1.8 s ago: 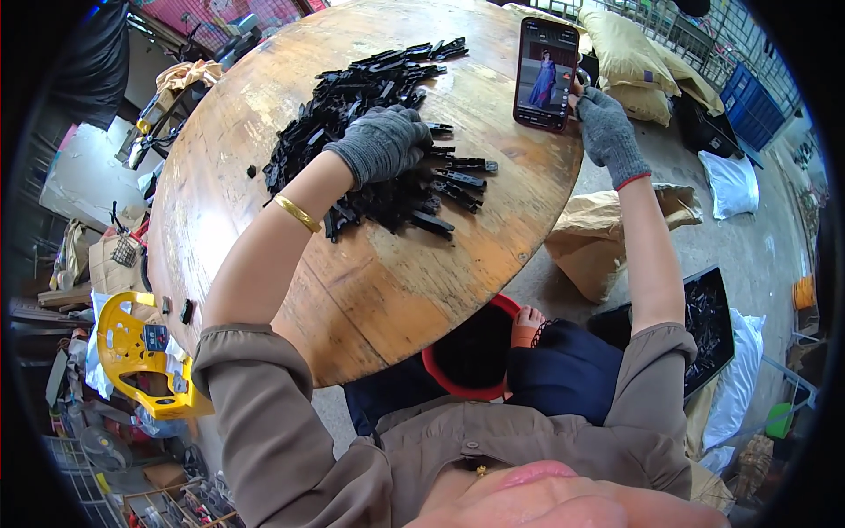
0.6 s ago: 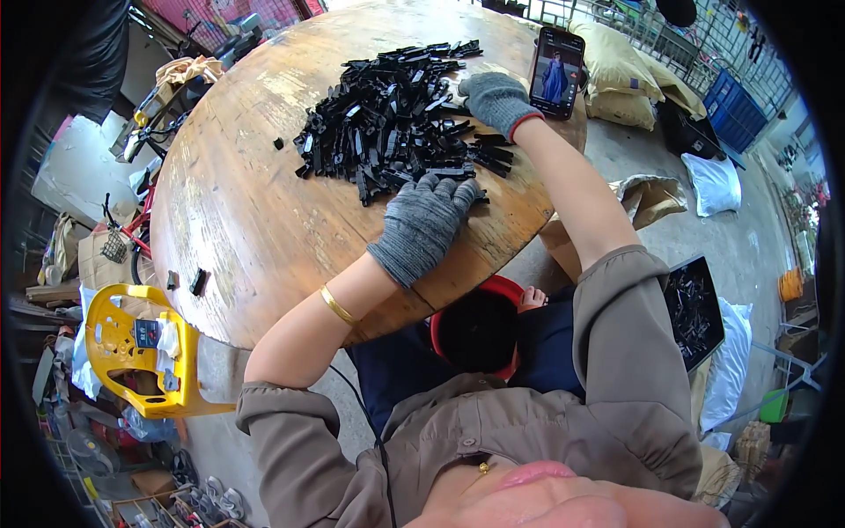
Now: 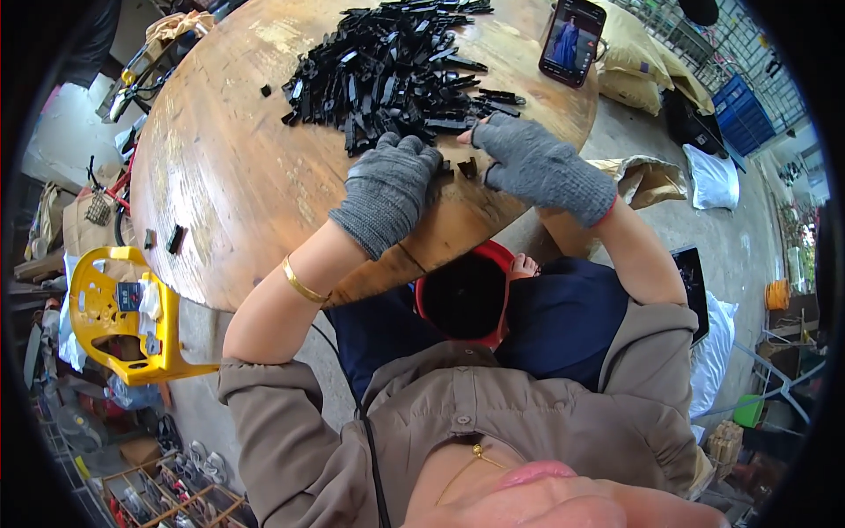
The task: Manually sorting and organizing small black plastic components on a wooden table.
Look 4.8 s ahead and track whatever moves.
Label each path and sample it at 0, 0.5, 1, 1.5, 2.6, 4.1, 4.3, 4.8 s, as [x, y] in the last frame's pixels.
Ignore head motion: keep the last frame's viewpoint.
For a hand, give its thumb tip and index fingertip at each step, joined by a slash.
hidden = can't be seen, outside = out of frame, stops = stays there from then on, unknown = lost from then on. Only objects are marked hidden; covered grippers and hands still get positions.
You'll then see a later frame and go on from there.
long black plastic piece: [442, 172] [444, 177] [436, 167] [468, 156] [508, 252] hidden hidden hidden
small black plastic cap: [467, 168] [471, 164] [474, 143] [481, 150] [517, 253] hidden hidden hidden
long black plastic piece: hidden hidden hidden hidden hidden [447, 146] [444, 149] [474, 210]
left hand: [432, 177]/[430, 159] [442, 170]/[449, 143] [438, 188]/[433, 165] [457, 168]/[464, 162] [502, 266]/[509, 235] [441, 155]/[448, 159] [441, 158]/[445, 159] [472, 210]/[476, 204]
right hand: [483, 169]/[470, 147] [485, 174]/[481, 162] [487, 162]/[477, 142] [487, 131]/[479, 138] [465, 92]/[477, 82] [467, 126]/[472, 148] [467, 132]/[470, 148] [450, 131]/[430, 173]

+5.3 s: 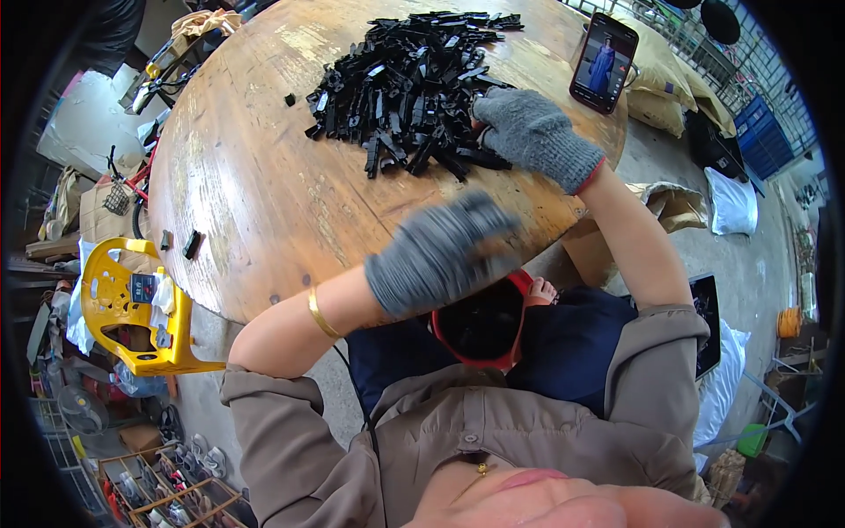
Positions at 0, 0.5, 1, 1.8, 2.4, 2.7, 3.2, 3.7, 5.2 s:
long black plastic piece: hidden [423, 147] [483, 165] [484, 172] [516, 242] hidden hidden hidden hidden
long black plastic piece: hidden hidden hidden hidden hidden hidden hidden [461, 153] [496, 179]
left hand: [502, 256]/[507, 226] [432, 158]/[422, 140] [473, 175]/[483, 173] [474, 179]/[480, 175] [507, 258]/[512, 248] [515, 255]/[528, 229] [433, 172]/[445, 142] [464, 169]/[458, 149] [486, 195]/[489, 185]
right hand: [489, 129]/[487, 122] [503, 132]/[492, 120] [517, 134]/[503, 139] [514, 147]/[504, 153] [502, 156]/[478, 191] [511, 108]/[515, 98] [487, 118]/[490, 108] [509, 161]/[502, 140] [507, 171]/[501, 164]

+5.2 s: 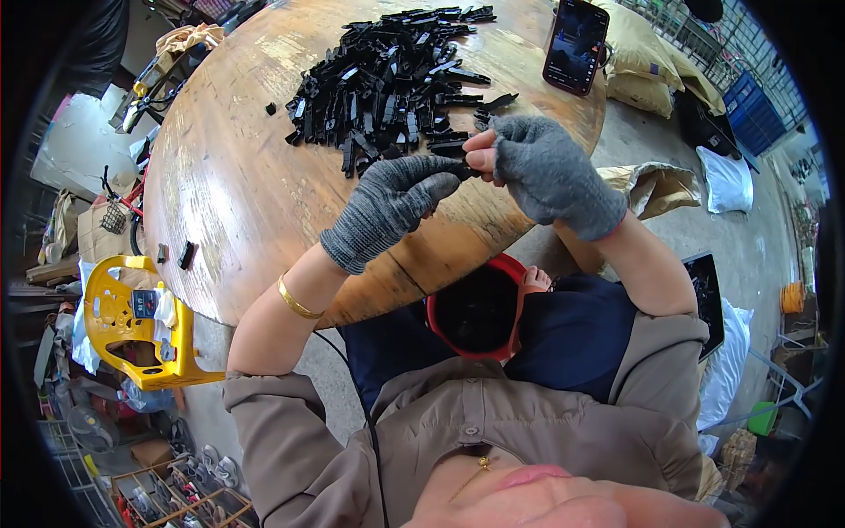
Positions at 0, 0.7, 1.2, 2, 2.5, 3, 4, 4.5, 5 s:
long black plastic piece: [463, 168] [487, 210] hidden hidden hidden hidden hidden hidden hidden
long black plastic piece: hidden hidden hidden [376, 132] [447, 146] [452, 154] [484, 198] [516, 271] hidden
left hand: [454, 184]/[459, 175] [481, 229]/[487, 219] [377, 154]/[384, 128] [396, 136]/[386, 121] [436, 167]/[435, 137] [438, 165]/[451, 165] [475, 209]/[477, 203] [506, 280]/[508, 252] [407, 162]/[403, 141]
right hand: [473, 158]/[468, 153] [464, 151]/[456, 148] [461, 114]/[461, 105] [474, 194]/[471, 182] [463, 154]/[458, 151] [478, 130]/[470, 135] [450, 134]/[436, 178] [485, 91]/[487, 100] [458, 118]/[455, 112]

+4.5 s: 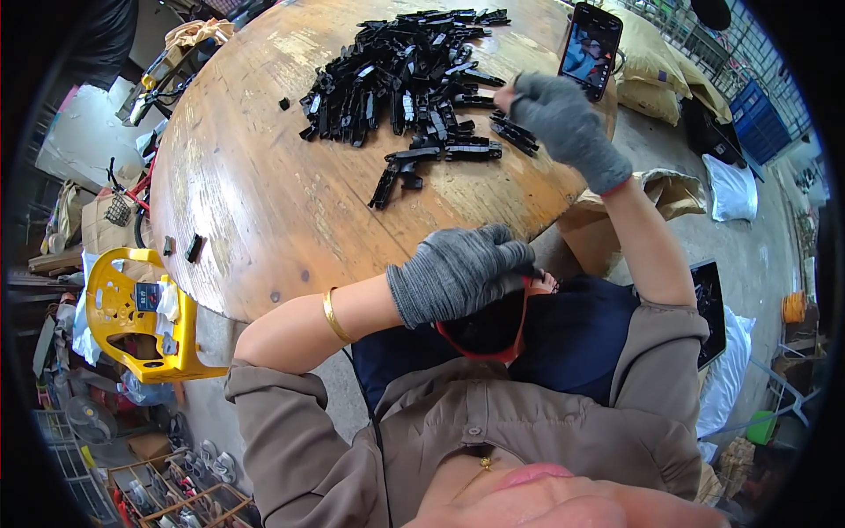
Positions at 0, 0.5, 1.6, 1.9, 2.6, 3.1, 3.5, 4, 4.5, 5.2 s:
long black plastic piece: hidden hidden [454, 154] [448, 142] [474, 150] [468, 153] hidden hidden hidden hidden
long black plastic piece: [384, 187] [384, 187] [384, 187] [384, 187] [384, 187] [384, 187] [384, 187] [384, 187] [393, 176] [455, 148]
small black plastic cap: hidden hidden hidden hidden hidden hidden [408, 173] [408, 173] [409, 178] [464, 131]
left hand: [521, 281]/[524, 254] [423, 161]/[419, 140] [451, 161]/[451, 138] [435, 136]/[449, 131] [461, 168]/[471, 152] [457, 167]/[466, 157] [489, 217]/[495, 201] [499, 258]/[501, 227] [403, 190]/[391, 179] [458, 170]/[448, 152]
right hand: [505, 93]/[506, 102] [475, 119]/[472, 113] [476, 145]/[467, 145] [470, 147]/[458, 147] [500, 138]/[489, 139] [490, 150]/[483, 144] [477, 136]/[448, 173] [488, 119]/[498, 116] [433, 169]/[422, 159] [455, 149]/[446, 122]

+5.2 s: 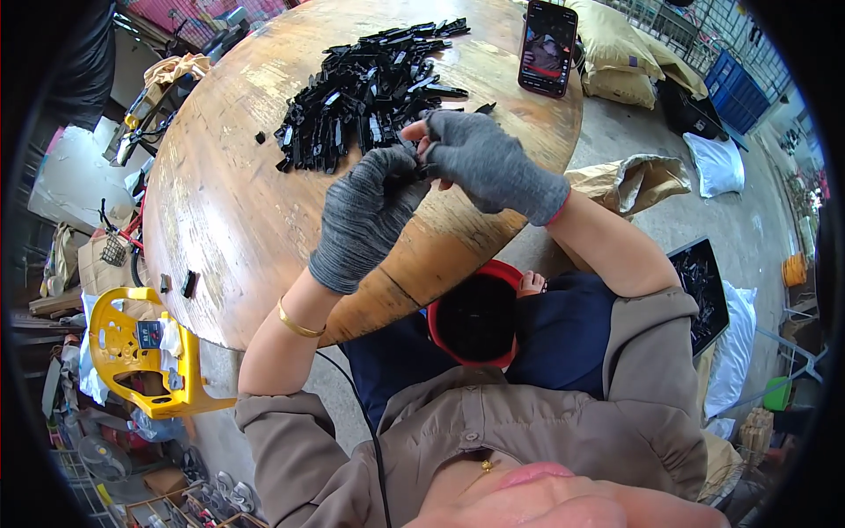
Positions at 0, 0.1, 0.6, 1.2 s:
long black plastic piece: [417, 165] [437, 173] [441, 189] [432, 166]
small black plastic cap: [424, 148] [440, 164] [442, 161] [445, 157]
left hand: [423, 186]/[412, 170] [432, 192]/[425, 171] [436, 199]/[435, 175] [420, 178]/[429, 171]
right hand: [420, 166]/[410, 141] [427, 159]/[421, 155] [430, 149]/[416, 151] [451, 141]/[447, 141]

